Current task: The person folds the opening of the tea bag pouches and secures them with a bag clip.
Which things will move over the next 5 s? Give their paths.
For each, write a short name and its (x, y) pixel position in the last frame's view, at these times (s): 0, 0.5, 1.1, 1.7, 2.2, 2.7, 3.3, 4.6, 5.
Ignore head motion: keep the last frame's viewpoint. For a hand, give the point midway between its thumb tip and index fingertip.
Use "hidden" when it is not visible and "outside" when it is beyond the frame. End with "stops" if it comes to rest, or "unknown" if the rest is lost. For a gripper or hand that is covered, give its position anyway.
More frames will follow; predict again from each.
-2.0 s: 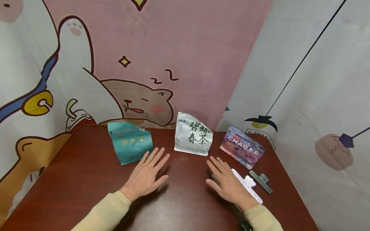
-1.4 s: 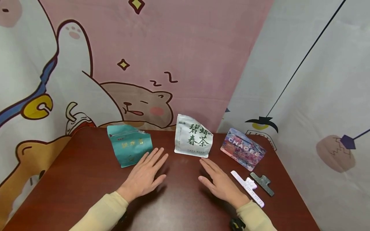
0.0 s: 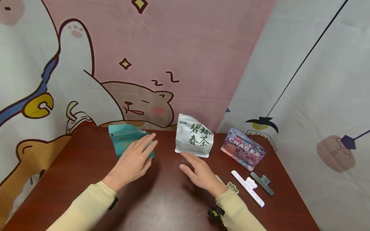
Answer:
left hand: (158, 150) (153, 144) (151, 137) (149, 131) (146, 130) stops
right hand: (184, 160) (180, 156) (175, 153) (170, 152) (163, 147) (158, 142) (153, 135) (149, 135) (150, 134)

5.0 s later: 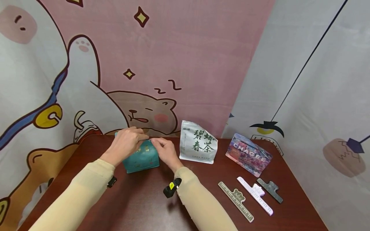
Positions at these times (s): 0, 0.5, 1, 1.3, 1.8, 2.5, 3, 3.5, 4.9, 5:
right hand: (154, 140) (153, 141) (154, 143) (154, 143) (150, 142) (150, 142) (152, 143) (159, 146) (192, 156) (193, 158)

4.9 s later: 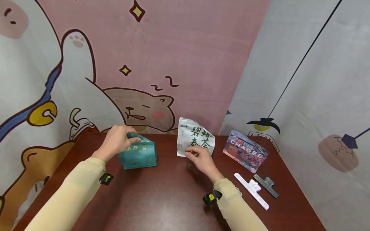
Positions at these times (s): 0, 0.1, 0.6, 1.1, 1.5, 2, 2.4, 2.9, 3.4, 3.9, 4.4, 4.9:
translucent olive bag clip: (238, 192) (238, 192) (238, 192) (238, 192) (238, 192) (238, 192) (238, 192) (233, 194) (232, 195) (231, 195) (231, 191) (226, 181)
right hand: (189, 154) (190, 155) (203, 163) (212, 169) (219, 171) (229, 179) (233, 186) (235, 191) (237, 192) (236, 192) (233, 189) (230, 182)

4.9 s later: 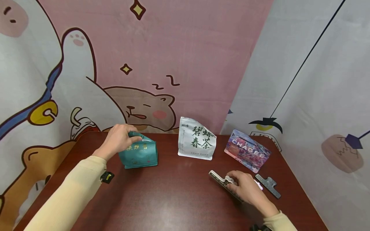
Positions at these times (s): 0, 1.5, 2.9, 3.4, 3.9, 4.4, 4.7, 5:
translucent olive bag clip: (227, 185) (205, 168) (188, 153) (181, 150) (172, 147) (167, 143) (164, 142) (160, 140)
right hand: (231, 183) (211, 165) (195, 150) (188, 147) (180, 146) (176, 142) (173, 140) (169, 138)

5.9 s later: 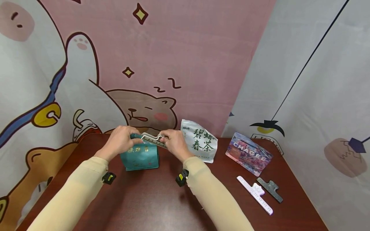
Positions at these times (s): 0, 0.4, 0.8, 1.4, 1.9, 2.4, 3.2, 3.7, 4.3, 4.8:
translucent olive bag clip: (156, 141) (154, 141) (152, 140) (150, 139) (146, 138) (144, 137) stops
right hand: (163, 138) (162, 139) (160, 139) (158, 137) (155, 136) (153, 135) stops

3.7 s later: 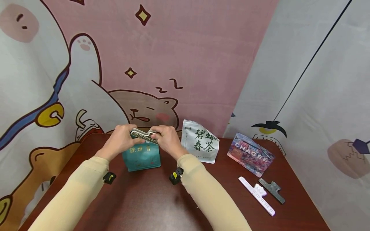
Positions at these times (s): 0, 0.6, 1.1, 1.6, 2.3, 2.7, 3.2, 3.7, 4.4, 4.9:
left hand: (145, 140) (143, 139) (143, 139) (145, 135) (153, 132) (157, 131) (170, 135) (180, 137) (189, 138) (193, 137)
right hand: (153, 134) (153, 134) (153, 134) (157, 134) (171, 137) (180, 138) (191, 140) (203, 143) (214, 145) (220, 145)

